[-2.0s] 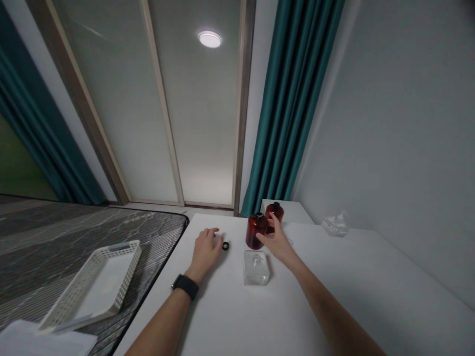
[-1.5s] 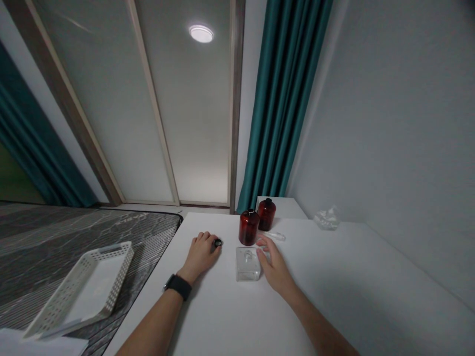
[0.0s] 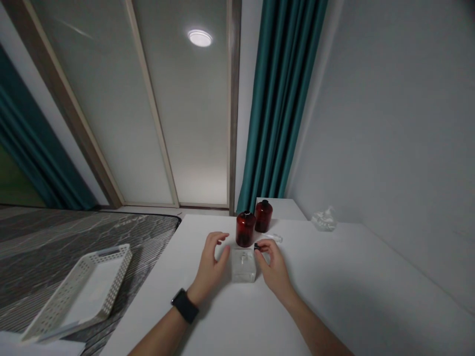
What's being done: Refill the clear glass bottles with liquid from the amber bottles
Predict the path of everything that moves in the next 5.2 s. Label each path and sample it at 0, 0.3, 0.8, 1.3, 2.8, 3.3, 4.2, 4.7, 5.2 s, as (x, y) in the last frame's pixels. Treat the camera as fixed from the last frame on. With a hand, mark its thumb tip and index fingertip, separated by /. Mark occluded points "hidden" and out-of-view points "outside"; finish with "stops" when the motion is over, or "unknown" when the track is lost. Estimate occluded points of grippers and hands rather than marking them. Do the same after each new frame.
small black bottle cap: (258, 246) (261, 245) (264, 241) (266, 241) (252, 220) stops
left hand: (226, 245)/(229, 237) (228, 239)/(227, 229) (247, 223)/(246, 208) (248, 233)/(245, 217) (254, 238)/(252, 221) (250, 235)/(253, 222) (252, 237)/(249, 225) (250, 233)/(250, 222) (251, 233)/(250, 223)
right hand: (257, 249)/(257, 246) (259, 249)/(260, 244) (264, 245)/(264, 240) (266, 243)/(266, 239) (255, 221)/(252, 219) (256, 222)/(250, 221) (254, 226)/(249, 220) (254, 226)/(253, 223) (254, 226)/(249, 217)

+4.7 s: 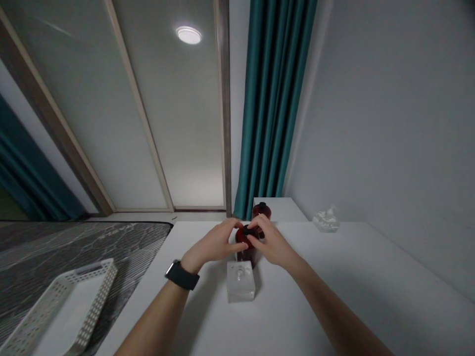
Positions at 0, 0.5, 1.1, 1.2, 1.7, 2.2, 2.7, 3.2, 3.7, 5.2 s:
amber bottle with white label: (246, 243) (245, 241) (245, 242) (245, 242) (245, 242) (245, 243) (246, 242) (248, 234) (250, 232) (248, 239)
left hand: (246, 244)/(245, 230) (246, 244)/(245, 232) (247, 244)/(247, 232) (247, 245)/(247, 233) (247, 244)/(248, 231) (247, 244)/(247, 232) (250, 232)/(243, 231) (249, 233)/(245, 228) stops
right hand: (250, 235)/(248, 232) (251, 234)/(244, 224) (249, 239)/(247, 230) (249, 239)/(250, 232) (249, 239)/(247, 228) (249, 240)/(247, 230) (243, 254)/(245, 216) (246, 247)/(248, 210) (246, 245)/(246, 208) (248, 260)/(246, 214)

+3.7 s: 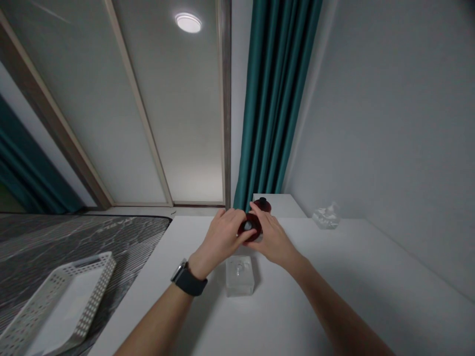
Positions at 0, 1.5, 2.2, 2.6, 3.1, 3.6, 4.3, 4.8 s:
amber bottle with white label: (250, 227) (249, 235) (243, 235) (236, 231) stops
small black bottle cap: hidden hidden (243, 220) (236, 213) stops
white spray pump with tube: hidden hidden hidden (270, 236) (269, 238) (265, 234) (255, 254) (243, 258)
left hand: (254, 230)/(246, 228) (251, 231)/(244, 229) (245, 232)/(249, 215) (238, 225)/(237, 208) (234, 219)/(237, 207) (228, 260)/(231, 247) (238, 282)/(240, 259) (238, 283)/(237, 258)
right hand: (246, 240)/(247, 203) (248, 255)/(247, 209) (255, 234)/(251, 213) (272, 232)/(268, 230) (272, 241)/(268, 236) (272, 238)/(270, 236) (256, 252)/(250, 258) (242, 265)/(234, 257)

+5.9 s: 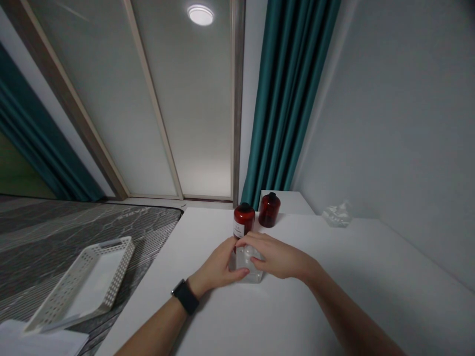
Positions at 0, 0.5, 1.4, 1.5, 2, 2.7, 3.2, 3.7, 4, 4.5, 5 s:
left hand: (248, 270)/(247, 247) (248, 270)/(246, 250) (248, 271)/(244, 253) (248, 271)/(244, 253) (248, 271)/(244, 252) (242, 261)/(241, 251) (244, 258)/(241, 253) (243, 258)/(240, 250) (241, 258)/(239, 249) (243, 271)/(237, 251) (243, 270)/(238, 251)
right hand: (253, 260)/(236, 251) (257, 268)/(236, 235) (257, 256)/(241, 226) (257, 256)/(241, 226) (259, 261)/(243, 223) (258, 251)/(242, 227) (257, 247)/(241, 228) (252, 259)/(237, 227) (251, 262)/(238, 227) (256, 266)/(238, 226) (251, 262)/(233, 237)

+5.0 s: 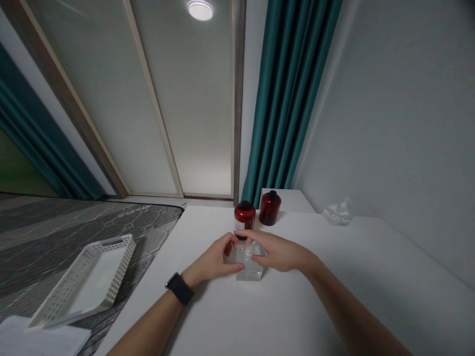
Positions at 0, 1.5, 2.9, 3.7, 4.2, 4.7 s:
square clear glass bottle: (249, 264) (244, 254) (241, 250) (241, 266) stops
white spray pump with tube: (249, 250) (243, 243) (240, 240) (241, 253) stops
left hand: (243, 267)/(238, 249) (243, 260)/(234, 243) (240, 255)/(236, 240) (234, 267)/(244, 248) (235, 271)/(243, 251) (239, 277)/(244, 249)
right hand: (251, 259)/(233, 234) (244, 250)/(232, 240) (239, 245)/(229, 235) (241, 265)/(232, 250) (238, 273)/(237, 254) (231, 271)/(237, 254)

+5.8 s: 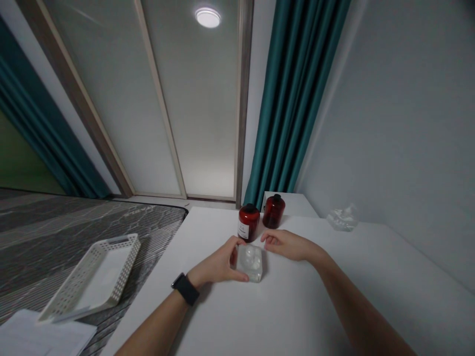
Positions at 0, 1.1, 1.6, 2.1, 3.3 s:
amber bottle with white label: (274, 212) (274, 212) (274, 212) (274, 212) (268, 223)
right hand: (264, 248)/(262, 246) (262, 250)/(257, 245) (286, 210)/(283, 196) (284, 215)/(278, 202) (276, 218)/(269, 204)

